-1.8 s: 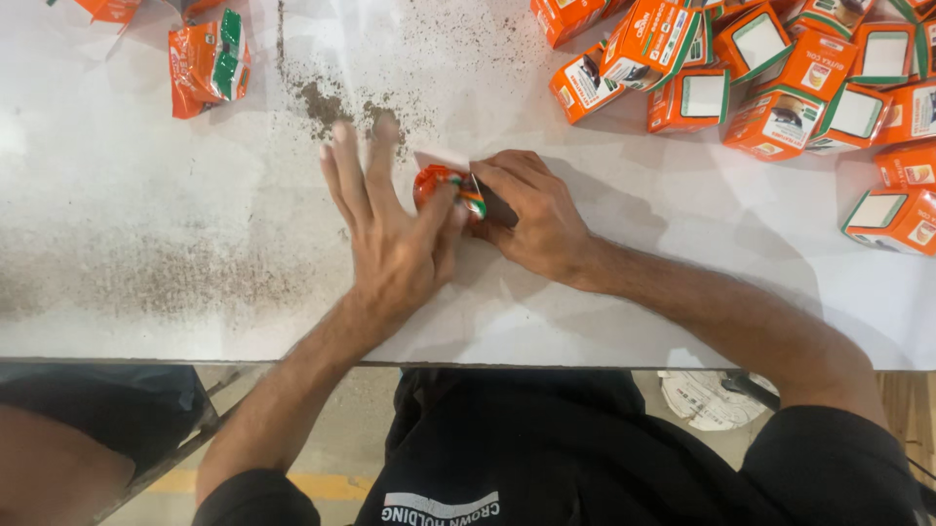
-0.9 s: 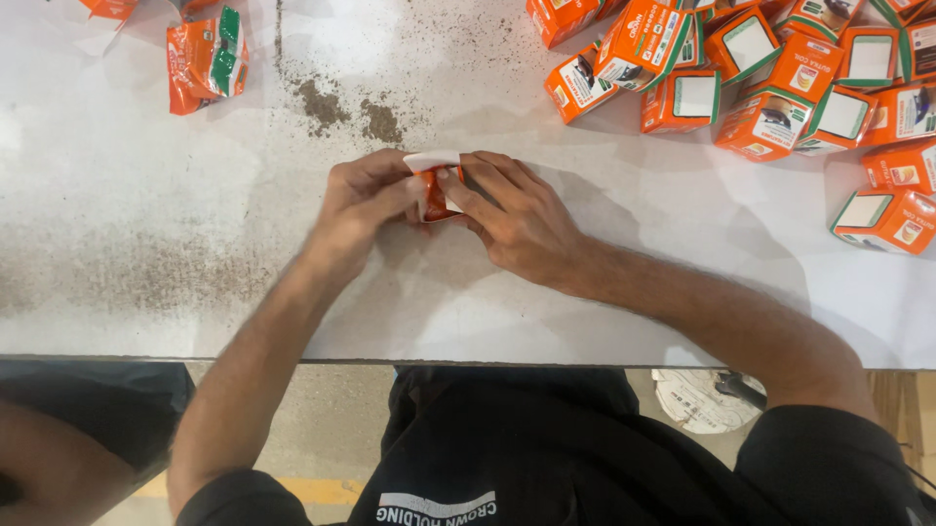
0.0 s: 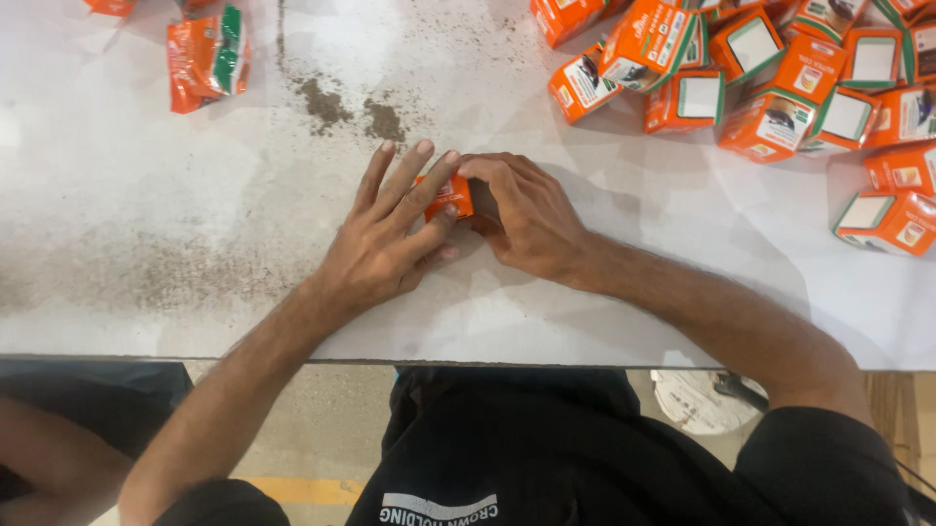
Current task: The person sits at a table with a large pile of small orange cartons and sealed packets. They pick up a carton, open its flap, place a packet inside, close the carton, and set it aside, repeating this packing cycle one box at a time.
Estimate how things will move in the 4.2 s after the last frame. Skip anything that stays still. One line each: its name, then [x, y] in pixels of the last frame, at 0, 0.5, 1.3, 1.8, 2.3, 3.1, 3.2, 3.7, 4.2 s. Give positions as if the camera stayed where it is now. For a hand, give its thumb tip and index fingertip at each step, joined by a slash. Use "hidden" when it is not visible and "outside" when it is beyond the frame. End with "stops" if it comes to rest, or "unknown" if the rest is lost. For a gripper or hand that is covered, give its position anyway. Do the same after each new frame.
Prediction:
small orange carton: [449, 196] outside [601, 5] stops
orange and green packet: [208, 58] [208, 58] [358, 174] [451, 186] [431, 183] hidden hidden hidden hidden
small orange carton: hidden hidden [464, 189] [470, 187] [444, 183] [456, 191] [456, 189] [452, 179] hidden
left hand: [452, 252]/[437, 227] [167, 28]/outside [387, 190]/[385, 153] [446, 196]/[439, 179] [444, 175]/[442, 156] [460, 218]/[451, 190] [458, 215]/[449, 190] [439, 191]/[435, 175] unknown
right hand: [470, 215]/[469, 170] [455, 169]/[478, 77] [460, 232]/[462, 165] [455, 225]/[456, 159] [466, 216]/[457, 169] [472, 218]/[480, 155] [471, 218]/[479, 155] [480, 194]/[470, 139] [484, 155]/[554, 38]

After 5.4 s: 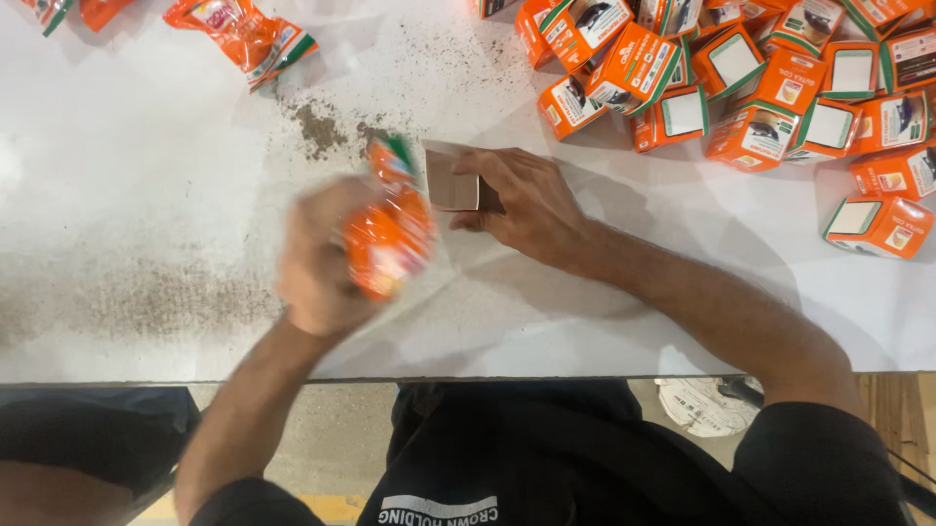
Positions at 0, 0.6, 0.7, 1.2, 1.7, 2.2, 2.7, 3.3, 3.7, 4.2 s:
orange and green packet: [389, 222] [454, 188] [453, 186] [444, 186] hidden hidden hidden hidden hidden hidden
small orange carton: [461, 181] [462, 185] [455, 181] [438, 182] [453, 201] [466, 200] hidden hidden hidden hidden
orange and green packet: [246, 37] [246, 37] [246, 37] [246, 37] [246, 37] [246, 37] [246, 37] [274, 48] [449, 215] [459, 175]
small orange carton: hidden hidden hidden hidden hidden hidden outside [459, 170] [482, 178] [478, 177]
left hand: [393, 220]/[378, 184] [431, 190]/[424, 154] [433, 188]/[415, 141] [434, 205]/[436, 170] [457, 227]/[455, 190] [470, 242]/[440, 230] [495, 9]/outside [256, 76]/[274, 38] [483, 223]/[466, 190] [437, 186]/[444, 163]
right hand: [460, 219]/[464, 164] [460, 228]/[461, 151] [461, 226]/[464, 150] [467, 216]/[452, 171] [474, 222]/[480, 184] [466, 225]/[471, 173] [534, 130]/[627, 26] [461, 206]/[459, 138] [467, 210]/[471, 151] [469, 212]/[479, 143]

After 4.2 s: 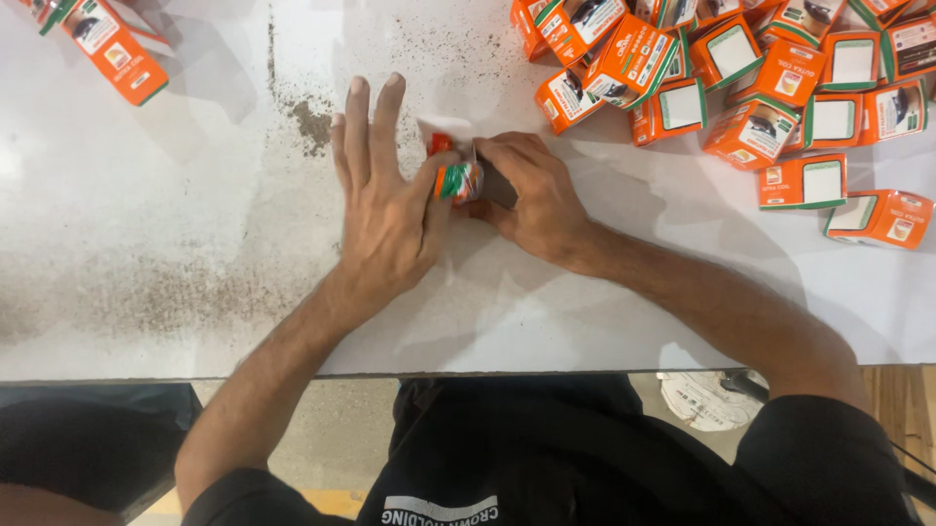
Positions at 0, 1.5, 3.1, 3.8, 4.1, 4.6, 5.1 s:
small orange carton: [475, 175] [455, 186] hidden hidden hidden hidden hidden
small orange carton: [114, 50] [114, 50] [444, 162] [480, 181] [474, 176] [437, 166] [444, 182]
left hand: [435, 185]/[441, 162] [436, 188]/[449, 164] outside [443, 207]/[444, 171] [444, 173]/[433, 160] [412, 182]/[430, 160] [436, 209]/[446, 173]
right hand: [467, 210]/[476, 142] [469, 210]/[475, 182] [455, 204]/[454, 139] [457, 214]/[450, 154] [456, 214]/[456, 148] [458, 209]/[444, 161] [464, 206]/[474, 164]

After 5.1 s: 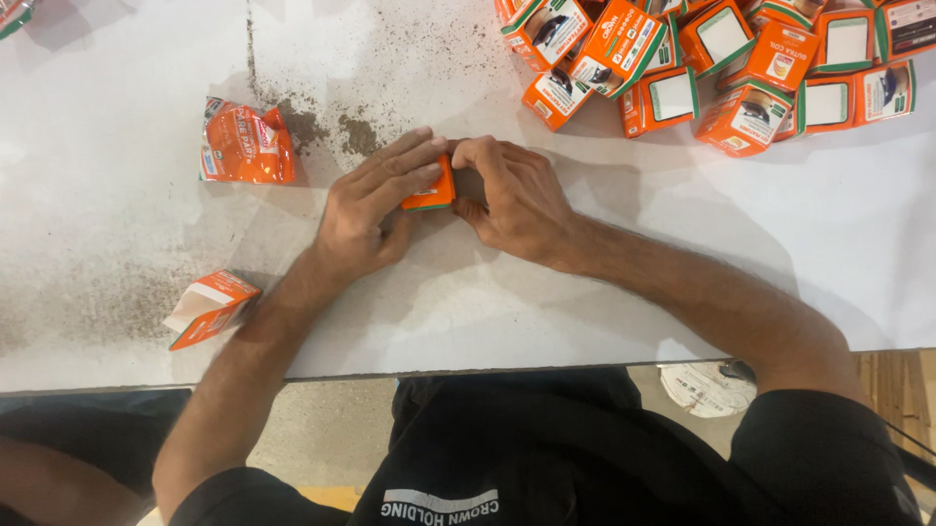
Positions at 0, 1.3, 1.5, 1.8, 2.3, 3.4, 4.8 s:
small orange carton: [431, 181] outside outside outside outside outside hidden
small orange carton: [212, 308] [326, 263] [419, 201] [430, 183] [459, 183] [420, 182] hidden
orange and green packet: [246, 143] [246, 143] [246, 143] [269, 143] [437, 211] hidden hidden
left hand: [426, 207]/[435, 171] [313, 240]/[317, 238] [338, 195]/[346, 173] [286, 161]/[251, 116] [430, 216]/[423, 217] [397, 174]/[404, 163] [647, 18]/outside
right hand: [455, 204]/[463, 161] [408, 258]/[362, 264] [441, 223]/[431, 150] [442, 220]/[430, 146] [455, 215]/[437, 157] [447, 216]/[427, 172] [568, 167]/[586, 112]

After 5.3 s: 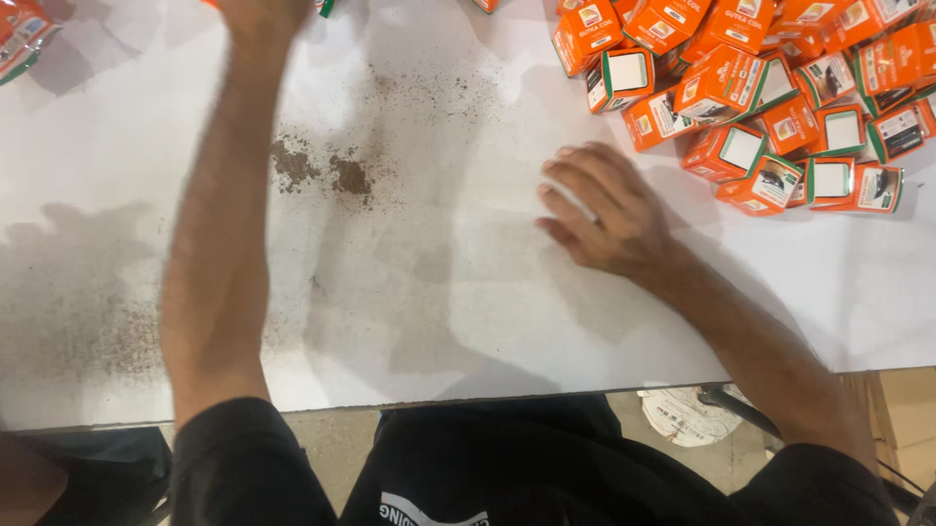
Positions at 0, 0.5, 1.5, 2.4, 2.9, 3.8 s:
small orange carton: hidden outside [471, 188] [471, 194] [464, 192] [483, 197]
right hand: [539, 217]/[549, 190] [451, 143]/[519, 42] [469, 230]/[472, 175] [475, 233]/[491, 180] [480, 228]/[471, 194] [480, 227]/[502, 178]

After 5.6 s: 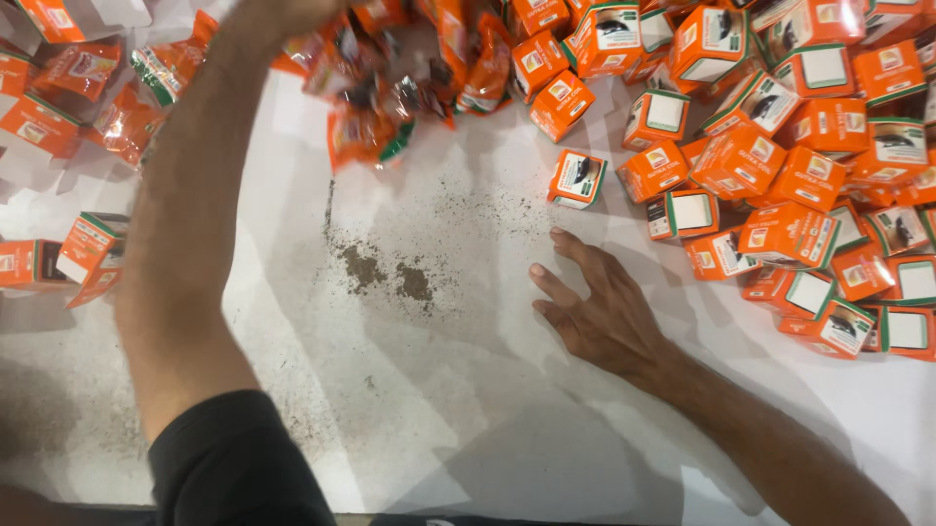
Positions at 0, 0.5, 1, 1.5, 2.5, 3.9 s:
bunch of orange packets: [402, 66] [415, 164] stops
orange and green packet: [366, 136] [407, 245] [407, 245] [420, 225] [517, 322] hidden
small orange carton: hidden hidden [494, 142] [526, 336] [536, 325] [544, 334]
right hand: [539, 307]/[536, 269] [538, 310]/[538, 263] [545, 329]/[600, 241] [520, 365]/[532, 309] [528, 358]/[543, 312] [536, 348]/[563, 316]

